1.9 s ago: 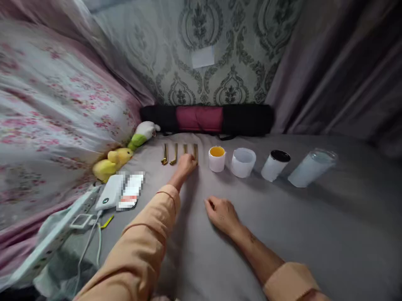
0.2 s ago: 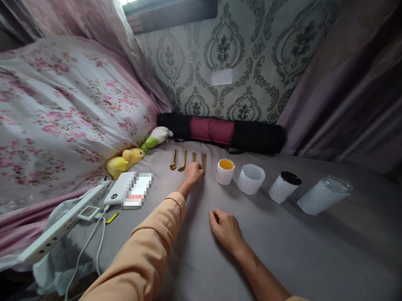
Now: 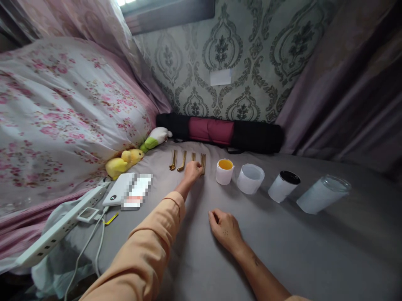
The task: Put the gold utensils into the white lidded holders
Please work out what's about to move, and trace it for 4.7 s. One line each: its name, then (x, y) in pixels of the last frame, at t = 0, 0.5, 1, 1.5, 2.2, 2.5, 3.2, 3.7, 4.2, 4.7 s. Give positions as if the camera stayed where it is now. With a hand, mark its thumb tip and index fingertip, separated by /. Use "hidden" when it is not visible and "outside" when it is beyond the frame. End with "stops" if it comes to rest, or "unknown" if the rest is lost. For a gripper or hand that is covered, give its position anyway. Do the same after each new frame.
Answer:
gold long-handled utensil: (204, 163) (204, 163) (205, 163) (204, 164) (203, 173) (206, 180) (215, 180) (227, 184) (233, 193) (234, 196)
left hand: (202, 168)/(202, 168) (204, 165)/(204, 166) (206, 166)/(205, 166) (207, 169)/(207, 169) (208, 183)/(209, 181) (210, 190)/(212, 188) (215, 205)/(219, 201) (218, 211)/(225, 209) (219, 214)/(226, 213) (219, 213)/(225, 213)
right hand: (212, 212)/(213, 222) (212, 213)/(213, 223) (213, 212)/(213, 222) (213, 212)/(214, 223) (214, 207)/(213, 215) (222, 201)/(219, 205) (230, 200)/(223, 199) stops

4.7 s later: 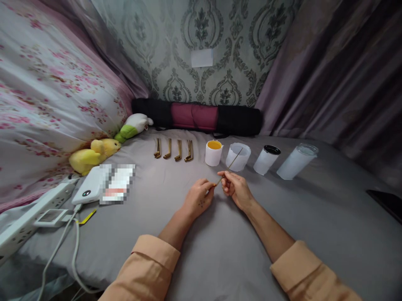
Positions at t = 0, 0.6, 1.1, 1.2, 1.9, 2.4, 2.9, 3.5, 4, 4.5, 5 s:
gold long-handled utensil: (227, 170) (229, 170) (230, 171) (230, 170) (231, 170) (231, 173) (234, 174) (234, 177) (235, 176) (235, 176) (247, 176)
right hand: (227, 173)/(220, 175) (226, 173)/(220, 175) (227, 172)/(223, 175) (228, 172)/(223, 175) (228, 175)/(223, 177) (229, 175)/(223, 177) (232, 176)/(227, 176) (242, 170)/(236, 171) (260, 159)/(252, 162) (262, 159)/(256, 163) (278, 160)/(271, 163)

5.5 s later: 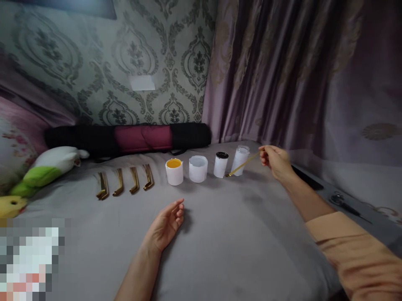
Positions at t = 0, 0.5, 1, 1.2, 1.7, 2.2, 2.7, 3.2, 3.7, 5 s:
gold long-handled utensil: (243, 164) (262, 144) (264, 139) (262, 135) (255, 137) (247, 144) (245, 148) stops
right hand: (263, 147)/(261, 149) (288, 128)/(282, 129) (289, 121)/(282, 122) (286, 115)/(279, 118) (270, 119)/(264, 121) (253, 131)/(250, 134) (248, 138)/(246, 141) (246, 143)/(246, 144) (246, 143)/(245, 144) (251, 139)/(250, 139)

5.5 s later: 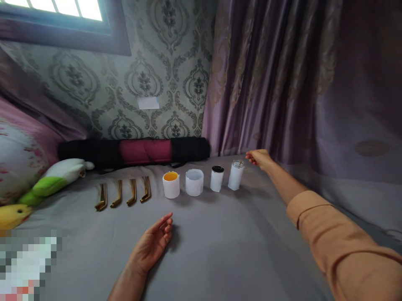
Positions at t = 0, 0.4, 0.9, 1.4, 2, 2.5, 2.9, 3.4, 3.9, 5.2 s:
left hand: (167, 221)/(171, 214) (167, 222)/(171, 215) (166, 220)/(170, 215) (164, 218)/(168, 215) (165, 219)/(168, 216) (169, 213)/(170, 212) (161, 202)/(161, 202) (153, 192)/(151, 194) (142, 191)/(141, 191) (146, 196)/(147, 195)
right hand: (247, 154)/(246, 154) (247, 156)/(246, 157) (234, 172)/(232, 175) (195, 201)/(196, 209) (187, 208)/(187, 216) stops

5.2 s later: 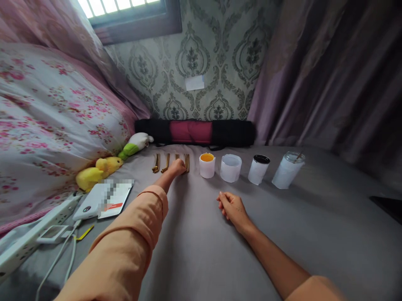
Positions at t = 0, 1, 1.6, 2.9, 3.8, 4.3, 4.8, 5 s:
gold long-handled utensil: (187, 163) hidden (186, 164) (190, 166) (190, 171) (194, 164) (212, 166) (217, 168)
right hand: (219, 193)/(217, 201) (220, 193)/(217, 201) (219, 193)/(217, 201) (220, 193)/(217, 200) (227, 188)/(223, 191) (227, 187)/(223, 190) (231, 184)/(225, 187) (231, 184)/(225, 185)

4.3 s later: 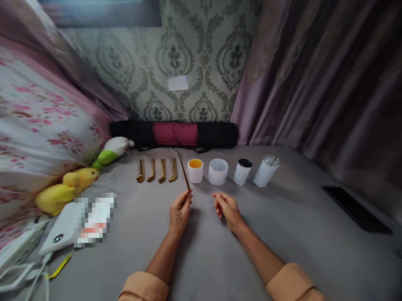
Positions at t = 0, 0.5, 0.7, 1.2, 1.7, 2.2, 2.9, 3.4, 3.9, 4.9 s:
gold long-handled utensil: (185, 174) (203, 175) (208, 176) (219, 185) (222, 189) (223, 189) (224, 189) stops
left hand: (192, 197)/(193, 190) (201, 201)/(206, 193) (202, 202)/(207, 195) (203, 206)/(210, 199) (203, 206)/(210, 200) (203, 206)/(210, 201) (200, 197)/(201, 196) (204, 200)/(209, 203) (207, 205)/(211, 205) (208, 207)/(211, 205)
right hand: (218, 195)/(213, 196) (221, 192)/(215, 193) (221, 192)/(216, 192) (220, 193)/(216, 191) (220, 194)/(216, 191) (220, 193)/(216, 192) (222, 191)/(218, 191) (223, 192)/(219, 192) (222, 193)/(218, 194) (227, 192)/(222, 191)

